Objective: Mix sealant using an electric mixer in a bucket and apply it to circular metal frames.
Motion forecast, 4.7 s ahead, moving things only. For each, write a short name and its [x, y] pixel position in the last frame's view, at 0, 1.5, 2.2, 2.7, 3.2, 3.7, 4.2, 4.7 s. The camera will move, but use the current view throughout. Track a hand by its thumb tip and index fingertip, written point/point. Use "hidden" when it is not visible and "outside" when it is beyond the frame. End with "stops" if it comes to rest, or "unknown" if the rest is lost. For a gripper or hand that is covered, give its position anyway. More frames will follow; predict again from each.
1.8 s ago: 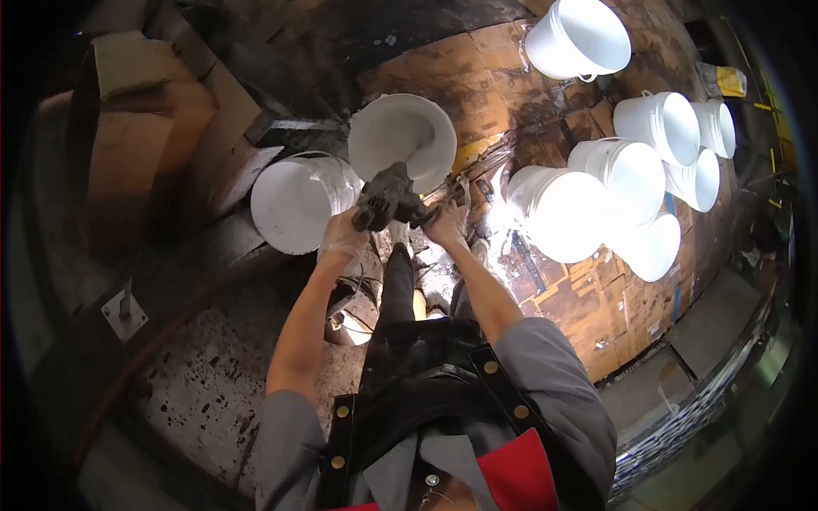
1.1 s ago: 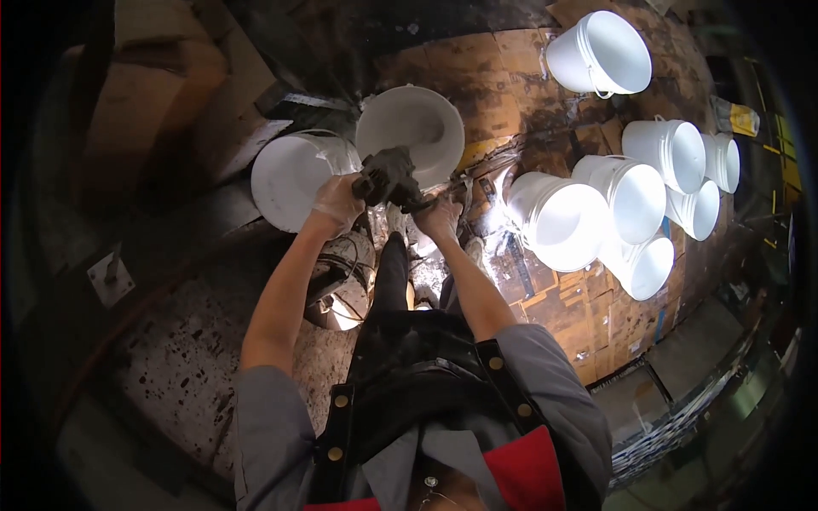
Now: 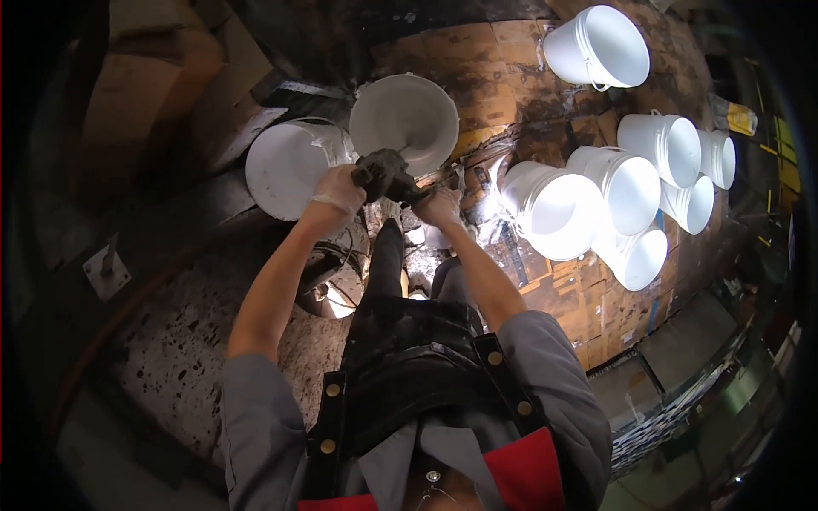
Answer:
electric mixer with paddle shaft: [383, 176] [378, 175] [383, 177] [364, 145] [381, 166] [386, 178] [374, 179] [370, 166]
left hand: [359, 186]/[357, 182] [359, 212]/[356, 207] [357, 210]/[354, 193] [335, 164]/[335, 157] [346, 192]/[348, 181] [378, 217]/[375, 207] [349, 200]/[347, 191] [342, 193]/[340, 179]
right hand: [423, 199]/[431, 198] [424, 193]/[426, 187] [418, 201]/[425, 198] [401, 174]/[410, 171] [415, 197]/[421, 197] [432, 188]/[435, 183] [417, 197]/[421, 197] [407, 187]/[413, 179]

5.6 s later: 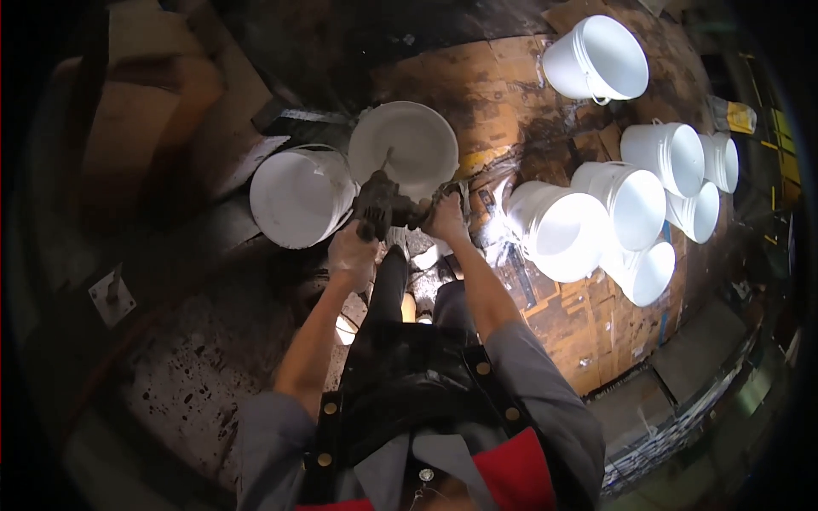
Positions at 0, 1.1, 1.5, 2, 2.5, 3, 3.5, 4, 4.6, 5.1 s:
electric mixer with paddle shaft: [378, 202] [378, 205] [413, 244] [451, 295] [179, 319] [179, 236] [163, 231] stops
left hand: [373, 235]/[364, 232] [370, 237]/[364, 234] [407, 286]/[404, 275] [455, 369]/[451, 359] [128, 421]/[91, 429] [123, 256]/[98, 233] [154, 329]/[158, 280] [397, 223]/[403, 224] [363, 222]/[372, 221] [368, 201]/[381, 196]
right hand: [429, 214]/[434, 207] [425, 221]/[427, 215] [457, 255]/[460, 252] [498, 304]/[501, 293] [303, 311]/[311, 315] [246, 198]/[243, 189] [243, 250]/[242, 231] [423, 240]/[424, 239] [425, 195]/[411, 192] [451, 182]/[434, 180]

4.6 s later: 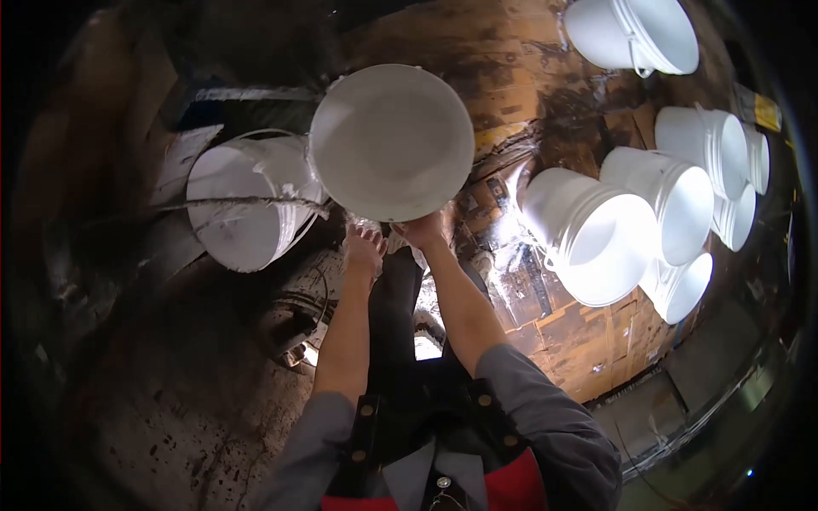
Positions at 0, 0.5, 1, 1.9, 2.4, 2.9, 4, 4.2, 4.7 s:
white mixing bucket: [391, 143] [398, 158] [391, 153] [554, 393] [693, 502] [729, 473] hidden hidden hidden
left hand: [357, 231]/[370, 228] [362, 205]/[379, 198] [363, 189]/[360, 192] [732, 289]/[661, 328] unknown
right hand: [435, 199]/[416, 195] [469, 184]/[447, 180] [530, 201]/[516, 200] [462, 478]/[456, 479] [614, 424]/[632, 405] [684, 444]/[687, 429] [771, 364]/[772, 355] [776, 358]/[777, 351] unknown

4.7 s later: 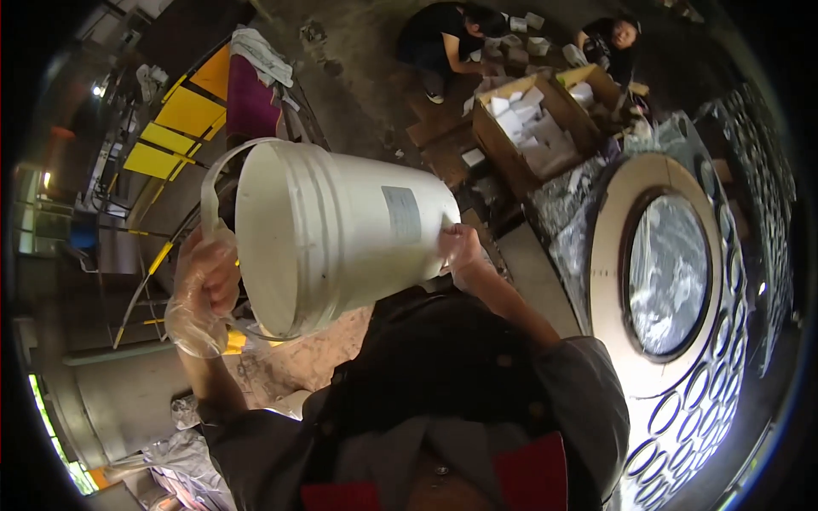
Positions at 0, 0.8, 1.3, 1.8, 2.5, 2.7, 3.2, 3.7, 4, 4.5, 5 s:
white mixing bucket: [343, 233] [303, 51] outside outside outside outside outside [575, 6] [577, 31] stops
left hand: [221, 237]/[224, 237] outside outside outside outside outside outside outside [577, 5]/[578, 6] [576, 4]/[582, 6] [547, 4]/[548, 5]
right hand: [452, 225]/[441, 232] [368, 54]/[368, 52] outside outside outside outside outside outside outside [525, 50]/[522, 50] [532, 37]/[532, 40]

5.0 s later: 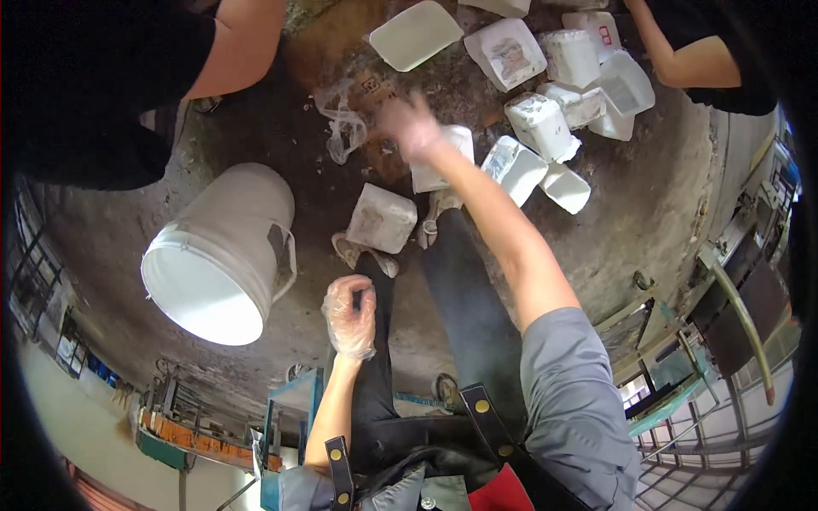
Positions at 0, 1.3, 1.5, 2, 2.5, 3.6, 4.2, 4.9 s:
deep white plastic tub: [506, 54] [493, 103] [509, 123] [519, 245] [501, 265] outside outside outside
shallow white plastic tray: [415, 34] [399, 33] [401, 55] stops
left hand: [368, 291]/[365, 286] [394, 77]/[394, 73] [379, 90]/[375, 87] [445, 185]/[477, 173] [436, 267]/[447, 250] outside/[459, 489] outside unknown
right hand: [402, 130]/[402, 120] [527, 130]/[521, 130] [530, 150]/[526, 151] [609, 277]/[608, 262] [542, 288]/[535, 273] outside outside unknown

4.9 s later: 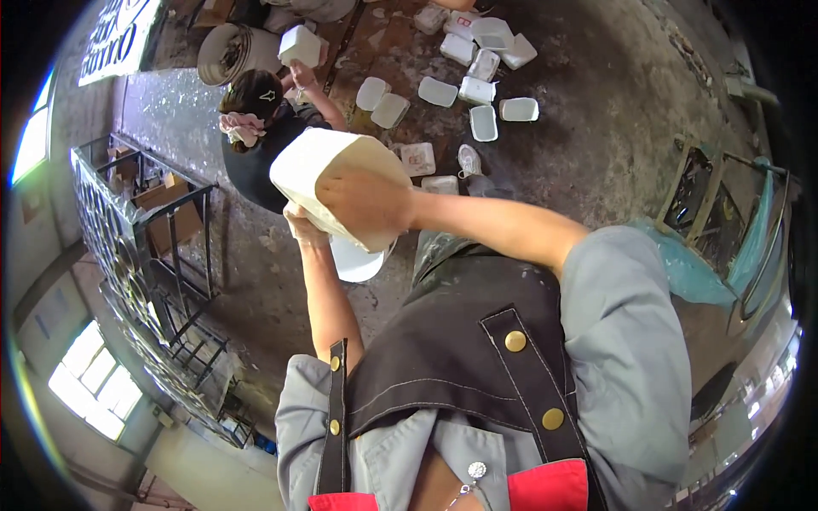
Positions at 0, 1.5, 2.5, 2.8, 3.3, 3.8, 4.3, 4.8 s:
deep white plastic tub: [337, 185] [408, 237] [311, 221] [346, 220] [405, 246] [409, 242] [414, 242] [410, 252]
left hand: [302, 202]/[313, 173] [389, 278]/[363, 181] [262, 261]/[284, 231] [312, 235]/[325, 223] [370, 240]/[386, 237] [377, 233]/[393, 235] [371, 239]/[394, 243] [355, 259]/[391, 256]
right hand: [344, 221]/[325, 211] [433, 240]/[414, 237] outside [355, 233]/[342, 234] [413, 259]/[389, 250] [409, 257]/[387, 247] [432, 253]/[414, 249] [427, 275]/[414, 274]

